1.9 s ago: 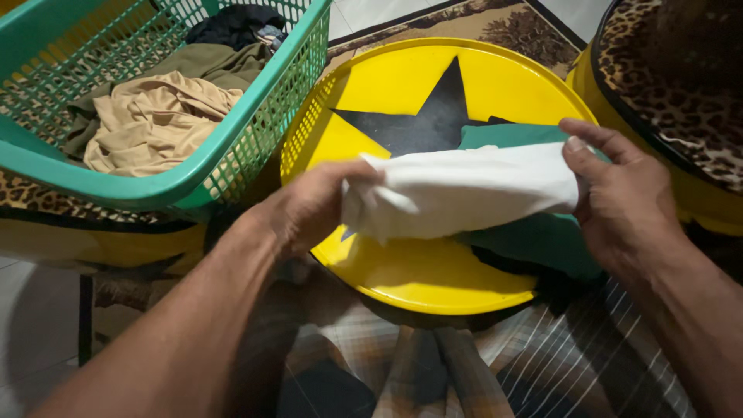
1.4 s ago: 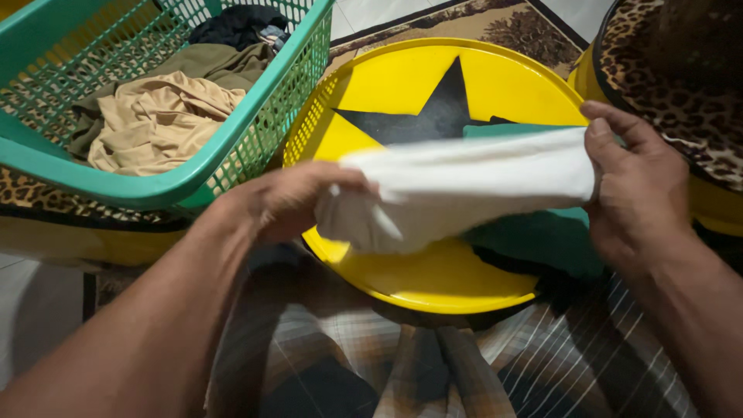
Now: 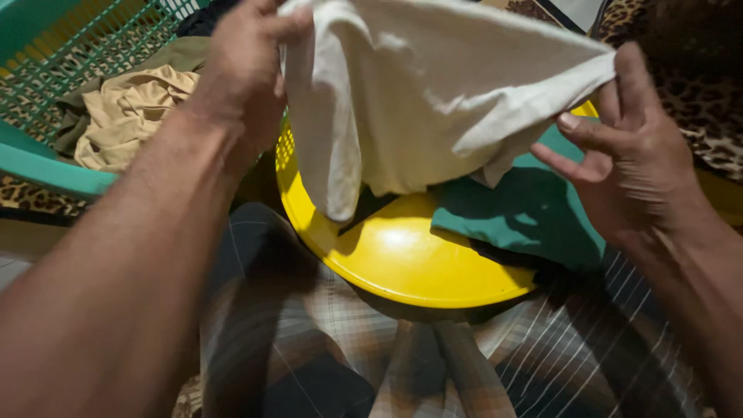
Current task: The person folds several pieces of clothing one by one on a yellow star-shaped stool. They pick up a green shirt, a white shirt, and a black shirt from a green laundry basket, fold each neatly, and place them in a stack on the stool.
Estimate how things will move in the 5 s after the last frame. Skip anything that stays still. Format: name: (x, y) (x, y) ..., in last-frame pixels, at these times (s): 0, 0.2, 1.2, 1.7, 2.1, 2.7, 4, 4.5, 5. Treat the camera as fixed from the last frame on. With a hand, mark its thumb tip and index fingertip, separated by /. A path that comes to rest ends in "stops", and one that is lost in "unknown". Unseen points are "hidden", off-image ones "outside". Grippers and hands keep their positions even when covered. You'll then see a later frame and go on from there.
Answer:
white shirt with navy sleeves: (424, 99) (438, 78) (419, 208) (400, 202) (399, 212) (408, 156) (402, 177) (404, 164) (442, 141)
left hand: (305, 12)/outside outside (408, 176)/(402, 205) (388, 142)/(416, 142) (413, 224)/(432, 173) outside/(442, 21) (314, 96)/(322, 69) (293, 92)/(305, 58) (315, 53)/outside
right hand: (560, 132)/(616, 35) (573, 108)/(647, 7) (484, 219)/(468, 210) (462, 211)/(459, 186) (471, 202)/(469, 198) (470, 201)/(462, 191) (557, 152)/(535, 175) (553, 166)/(591, 121) (598, 138)/(700, 87)

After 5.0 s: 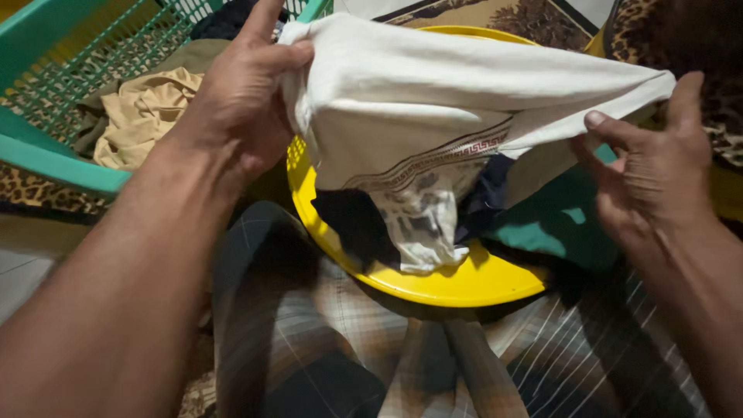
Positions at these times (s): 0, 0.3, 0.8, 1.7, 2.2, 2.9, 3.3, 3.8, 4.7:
white shirt with navy sleeves: (441, 134) (436, 158) (462, 179) (456, 195) (462, 189) (443, 178) (448, 191) (456, 209) (446, 205)
left hand: (311, 49)/outside (337, 97)/(358, 67) (455, 165)/(454, 176) (447, 159)/(433, 175) (380, 145)/(370, 151) (256, 85)/(257, 67) (289, 80)/(298, 51) (323, 165)/(336, 151) (301, 117)/(311, 110)
right hand: (599, 127)/(702, 71) (582, 127)/(611, 91) (519, 138)/(552, 87) (517, 152)/(500, 164) (610, 145)/(587, 136) (650, 142)/(641, 121) (605, 155)/(601, 139) (577, 200)/(560, 183) (571, 192)/(553, 171)

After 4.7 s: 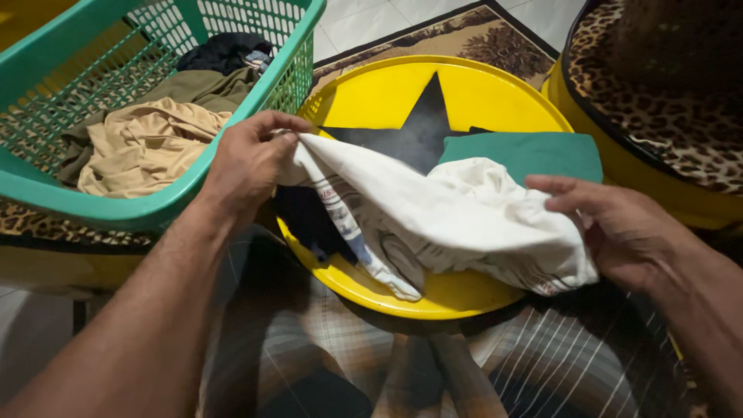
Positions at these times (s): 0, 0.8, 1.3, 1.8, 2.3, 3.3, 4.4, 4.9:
white shirt with navy sleeves: (435, 221) (439, 190) (438, 200) (450, 213) (437, 245) (455, 183) (418, 104) (420, 145)
left hand: (295, 137)/(304, 130) (262, 119)/(269, 98) (270, 113)/(264, 125) (345, 117)/(339, 137) (447, 136)/(464, 180) (382, 107)/(379, 93) outside (333, 101)/(339, 97)
right hand: (552, 207)/(535, 187) (616, 164)/(627, 141) (621, 160)/(610, 157) (590, 155)/(575, 138) (459, 198)/(458, 181) (561, 131)/(572, 84) (587, 43)/(586, 9) (528, 119)/(527, 95)

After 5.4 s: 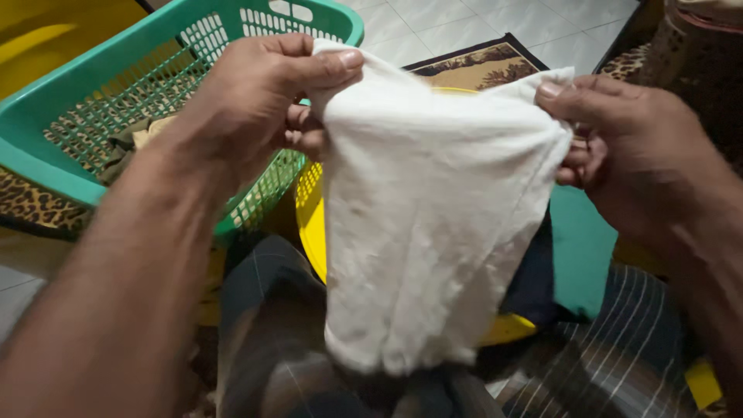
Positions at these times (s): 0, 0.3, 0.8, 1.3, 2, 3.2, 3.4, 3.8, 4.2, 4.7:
white shirt with navy sleeves: (430, 209) (418, 186) (421, 196) (414, 217) (417, 111) (389, 194) (389, 194) (383, 193) (380, 197) (376, 189)
left hand: (353, 62)/(347, 82) (356, 83)/(347, 94) (359, 177)/(353, 175) (351, 225)/(350, 227) unknown
right hand: (545, 95)/(533, 100) (530, 104)/(524, 98) (492, 178)/(494, 173) (479, 239)/(488, 250) (522, 63)/(506, 48) (456, 186)/(465, 157) (448, 209)/(455, 179) (419, 233)/(419, 197) (415, 235)/(419, 197) (421, 200)/(419, 177)

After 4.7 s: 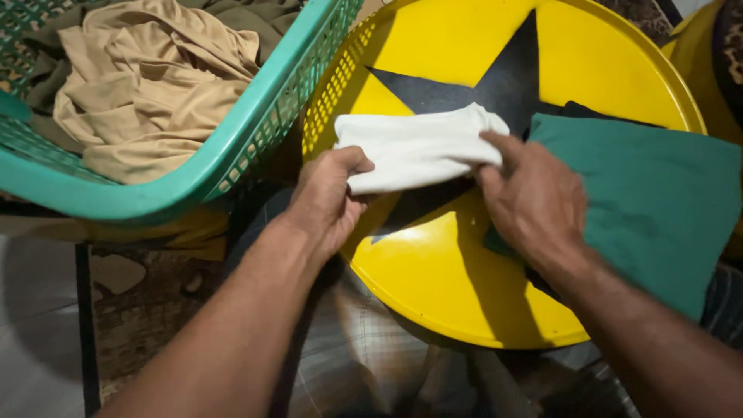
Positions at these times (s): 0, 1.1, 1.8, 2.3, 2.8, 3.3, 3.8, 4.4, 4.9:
white shirt with navy sleeves: (420, 149) (432, 166) (630, 199) (638, 199) (637, 201) (640, 198) (624, 199) (619, 207) (619, 207)
left hand: (371, 164)/(382, 145) (369, 170)/(381, 166) (578, 240)/(570, 233) (564, 254)/(570, 246) (562, 264)/(560, 263) (567, 251)/(559, 254) (536, 253)/(512, 246) (418, 99)/(410, 82) (249, 122)/(246, 83)
right hand: (482, 172)/(482, 138) (502, 173)/(513, 136) (712, 175)/outside (727, 220)/(742, 165) (705, 212)/(739, 170) (697, 221)/(727, 180) (679, 230)/(717, 186) (540, 191)/(550, 146) (434, 185)/(439, 153)

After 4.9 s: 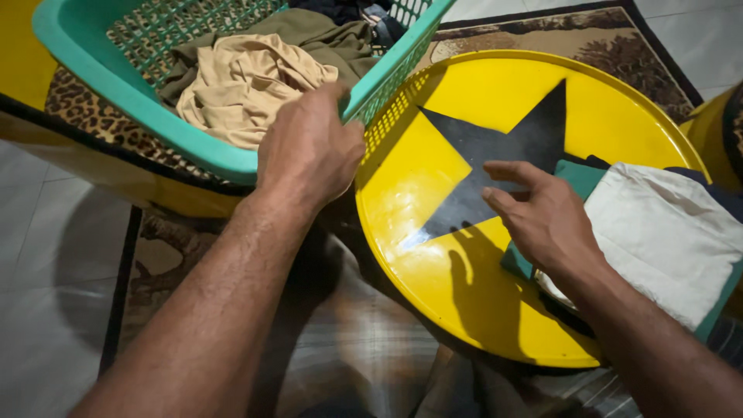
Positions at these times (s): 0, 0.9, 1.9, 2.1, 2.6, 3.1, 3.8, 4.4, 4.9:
green laundry basket: (250, 70) (343, 86) (364, 112) (354, 127) (345, 138) (355, 142) (372, 151) (370, 139) (380, 127)
black shirt: (348, 14) (348, 14) (348, 14) (348, 14) (348, 14) (348, 14) (348, 14) (476, 127) (505, 147)
left hand: (350, 120)/(350, 91) (313, 179)/(324, 144) (386, 190)/(363, 196) (431, 221)/(413, 210) (442, 248)/(427, 217) (426, 279)/(420, 243) (404, 278)/(406, 246) (407, 268)/(403, 232) (393, 236)/(427, 202)
right hand: (486, 192)/(491, 168) (432, 118)/(430, 128) (473, 177)/(467, 179) (472, 201)/(464, 204) (472, 209)/(475, 261) (463, 213)/(478, 204) (460, 212)/(475, 184) (495, 155)/(521, 142) (572, 111)/(544, 94)

